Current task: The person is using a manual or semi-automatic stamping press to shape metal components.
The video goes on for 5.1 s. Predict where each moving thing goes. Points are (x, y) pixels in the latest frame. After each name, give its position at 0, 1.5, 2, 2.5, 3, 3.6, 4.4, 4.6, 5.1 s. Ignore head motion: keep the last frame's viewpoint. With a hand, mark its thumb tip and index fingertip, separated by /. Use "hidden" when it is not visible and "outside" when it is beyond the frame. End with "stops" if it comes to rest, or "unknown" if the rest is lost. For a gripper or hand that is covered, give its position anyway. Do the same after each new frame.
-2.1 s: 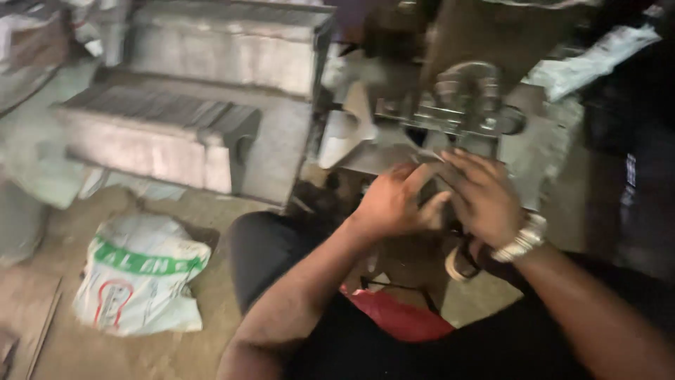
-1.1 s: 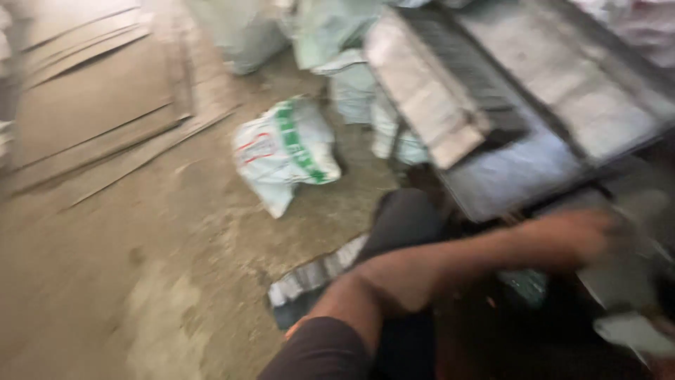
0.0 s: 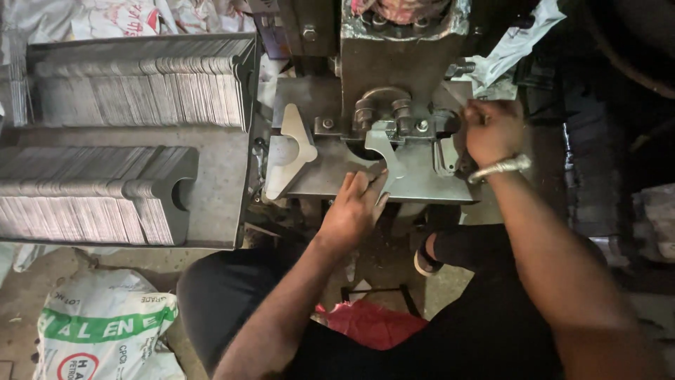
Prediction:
flat notched metal plate: (388, 160) (382, 169) (472, 147) (477, 123) (457, 130) (457, 130) (457, 130) (457, 130) hidden
flat notched metal plate: (301, 150) (335, 155) (387, 154) (392, 155) (390, 156) (374, 191) (383, 166) (388, 168) (468, 148)
flat notched metal plate: hidden hidden (303, 148) (303, 148) (303, 148) (303, 148) (302, 144) (351, 163) (390, 155)
left hand: (386, 198)/(385, 170) (323, 192)/(328, 170) (384, 190)/(385, 169) (390, 194)/(391, 169) (387, 197)/(389, 173) (342, 205)/(333, 171) (299, 180)/(301, 154) (337, 200)/(342, 176) (388, 195)/(388, 174)
right hand: (464, 113)/(470, 109) (391, 150)/(382, 159) (477, 141)/(477, 137) (491, 94)/(492, 96) (474, 112)/(482, 95) (393, 207)/(383, 194) (392, 153)/(385, 164) (395, 155)/(388, 164) (478, 142)/(477, 136)

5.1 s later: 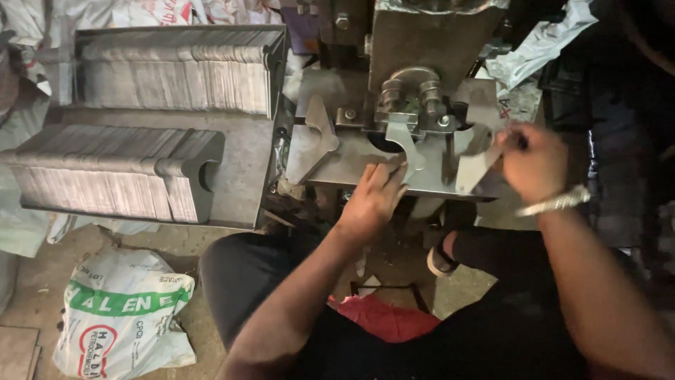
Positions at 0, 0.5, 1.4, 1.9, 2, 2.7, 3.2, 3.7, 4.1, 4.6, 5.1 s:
flat notched metal plate: (488, 146) (477, 124) (477, 127) (477, 127) (477, 127) hidden hidden hidden hidden hidden hidden
flat notched metal plate: (408, 150) (408, 153) (407, 170) (404, 165) (402, 164) (500, 135) (483, 124) (477, 131) (479, 122) stops
flat notched metal plate: (324, 139) (324, 139) (324, 139) (324, 139) (322, 132) (405, 151) (405, 152) (405, 151) (386, 186) (404, 161) (402, 163)
left hand: (405, 190)/(405, 169) (400, 195)/(403, 168) (318, 165)/(310, 144) (310, 167)/(316, 143) (318, 160)/(321, 139) (403, 190)/(405, 166) (402, 192)/(404, 165) (400, 193)/(404, 167) (369, 202)/(365, 171) (315, 166)/(314, 144) (329, 170)/(333, 148)
right hand: (499, 140)/(498, 134) (485, 113)/(492, 107) (408, 158)/(402, 167) (406, 145)/(400, 157) (406, 146)/(400, 157) (512, 122)/(514, 120) (490, 107)/(504, 99) (476, 151)/(510, 118) (409, 211)/(398, 197) (414, 145)/(407, 156) (414, 148)/(405, 158)

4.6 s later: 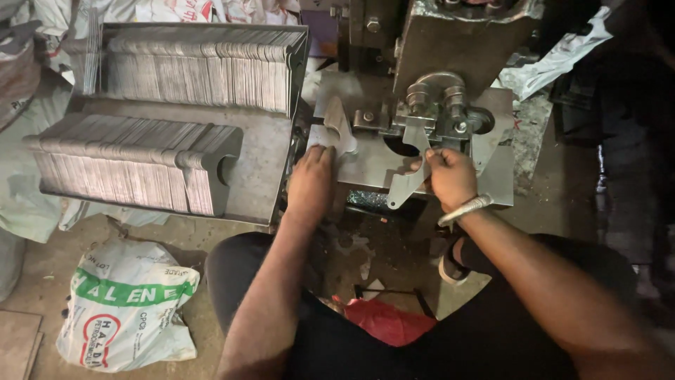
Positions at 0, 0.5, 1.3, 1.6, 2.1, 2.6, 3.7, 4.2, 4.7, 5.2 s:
flat notched metal plate: (418, 167) (416, 169) (502, 134) (493, 133) (499, 130) (499, 130) (499, 130) (499, 130) hidden hidden
flat notched metal plate: (344, 137) (349, 139) (427, 156) (428, 157) (422, 161) (411, 177) (415, 169) (413, 172) (526, 135) (505, 130)
flat notched metal plate: hidden hidden (343, 141) (343, 141) (343, 141) (343, 141) (343, 141) (397, 156) (430, 162) (427, 155)
left hand: (330, 168)/(329, 147) (346, 172)/(351, 151) (418, 198)/(422, 171) (420, 198)/(423, 171) (419, 204)/(420, 185) (334, 170)/(325, 153) (328, 173)/(330, 150) (378, 200)/(386, 170) (423, 204)/(422, 185) (422, 194)/(423, 176)
right hand: (428, 151)/(421, 162) (428, 154)/(419, 163) (512, 118)/(513, 110) (504, 115)/(506, 108) (430, 196)/(419, 169) (415, 163)/(408, 170) (421, 151)/(414, 159) (422, 155)/(415, 161) (536, 120)/(538, 120) (515, 102)/(513, 103)

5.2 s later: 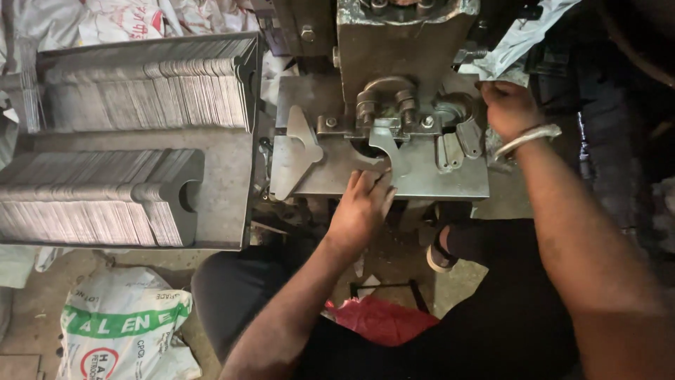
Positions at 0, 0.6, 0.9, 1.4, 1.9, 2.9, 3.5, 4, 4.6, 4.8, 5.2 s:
flat notched metal plate: (475, 116) (460, 122) (461, 113) (463, 111) (458, 109) (455, 132) (455, 132) (455, 132) hidden hidden hidden
flat notched metal plate: (391, 154) (391, 157) (389, 159) (388, 160) (386, 159) (384, 161) (385, 162) (370, 192) (385, 167) (383, 168) (395, 189)
flat notched metal plate: (306, 152) (306, 152) (306, 152) (306, 152) (306, 152) (306, 152) (306, 152) (306, 152) (306, 152) (303, 150) (387, 159)
left hand: (392, 194)/(391, 176) (389, 196)/(386, 174) (389, 196)/(386, 173) (389, 198)/(384, 174) (388, 198)/(385, 173) (390, 200)/(385, 179) (390, 202)/(386, 183) (360, 209)/(353, 173) (296, 186)/(295, 158) (308, 185)/(306, 161) (367, 198)/(372, 176)
right hand: (482, 85)/(481, 86) (459, 105)/(472, 91) (419, 157)/(445, 114) (428, 159)/(443, 132) (427, 156)/(443, 140) (398, 187)/(394, 170) (407, 187)/(393, 170) (407, 202)/(398, 193) (392, 149)/(386, 158) (389, 149)/(381, 157) (408, 162)/(407, 164)

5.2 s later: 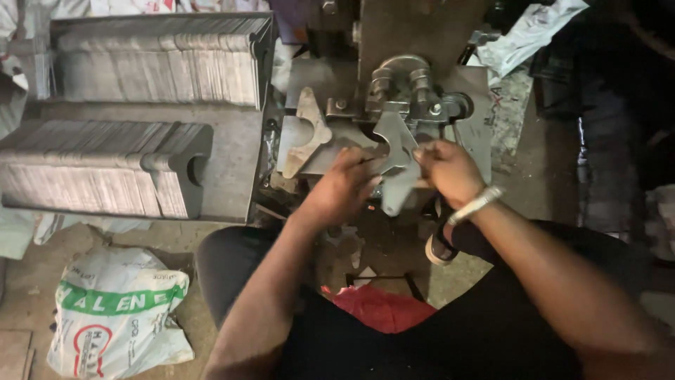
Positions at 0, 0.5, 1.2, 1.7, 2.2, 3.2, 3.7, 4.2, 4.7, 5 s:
flat notched metal plate: (403, 177) (480, 118) (472, 115) (472, 115) (472, 115) hidden hidden hidden hidden hidden
flat notched metal plate: (399, 146) (399, 143) (399, 146) (396, 171) (397, 156) (475, 116) (476, 115) (471, 115) (471, 115) hidden
flat notched metal plate: (316, 132) (316, 132) (316, 132) (316, 132) (316, 132) (399, 144) (397, 146) (382, 171) (387, 166) (378, 194)
left hand: (377, 183)/(383, 161) (396, 186)/(397, 159) (397, 190)/(398, 162) (323, 156)/(315, 134) (307, 162)/(309, 142) (394, 186)/(396, 159) (394, 187)/(397, 160) (393, 200)/(383, 177) (308, 165)/(301, 143) (306, 170)/(304, 145)
right hand: (418, 152)/(416, 154) (480, 97)/(483, 92) (477, 128)/(514, 95) (403, 163)/(395, 168) (401, 137)/(393, 144) (483, 97)/(486, 91) (501, 86)/(499, 84) (410, 208)/(395, 163) (392, 150)/(382, 155) (387, 174)/(377, 180)

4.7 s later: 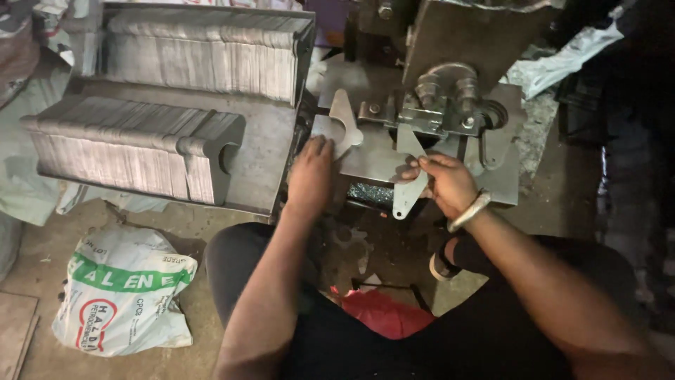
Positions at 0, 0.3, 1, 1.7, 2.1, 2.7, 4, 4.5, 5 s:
flat notched metal plate: (416, 173) (405, 200) (423, 162) (421, 166) (535, 147) (513, 131) (515, 131) (501, 125) (502, 128)
flat notched metal plate: (349, 131) (349, 131) (349, 131) (413, 164) (437, 150) (434, 153) (432, 155) stops
left hand: (336, 164)/(331, 142) (333, 169)/(334, 144) (338, 175)/(339, 149) (390, 200)/(395, 180) (425, 188)/(429, 160) (422, 193)/(426, 164) (423, 196)/(425, 167) (418, 195)/(420, 168) (415, 194)/(418, 166)
right hand: (422, 158)/(411, 162) (415, 181)/(404, 186) (431, 148)/(421, 155) (429, 151)/(420, 157) (547, 140)/(544, 140) (508, 133)/(534, 112) (488, 151)/(506, 131) (460, 160)/(488, 126) (461, 163)/(481, 137)

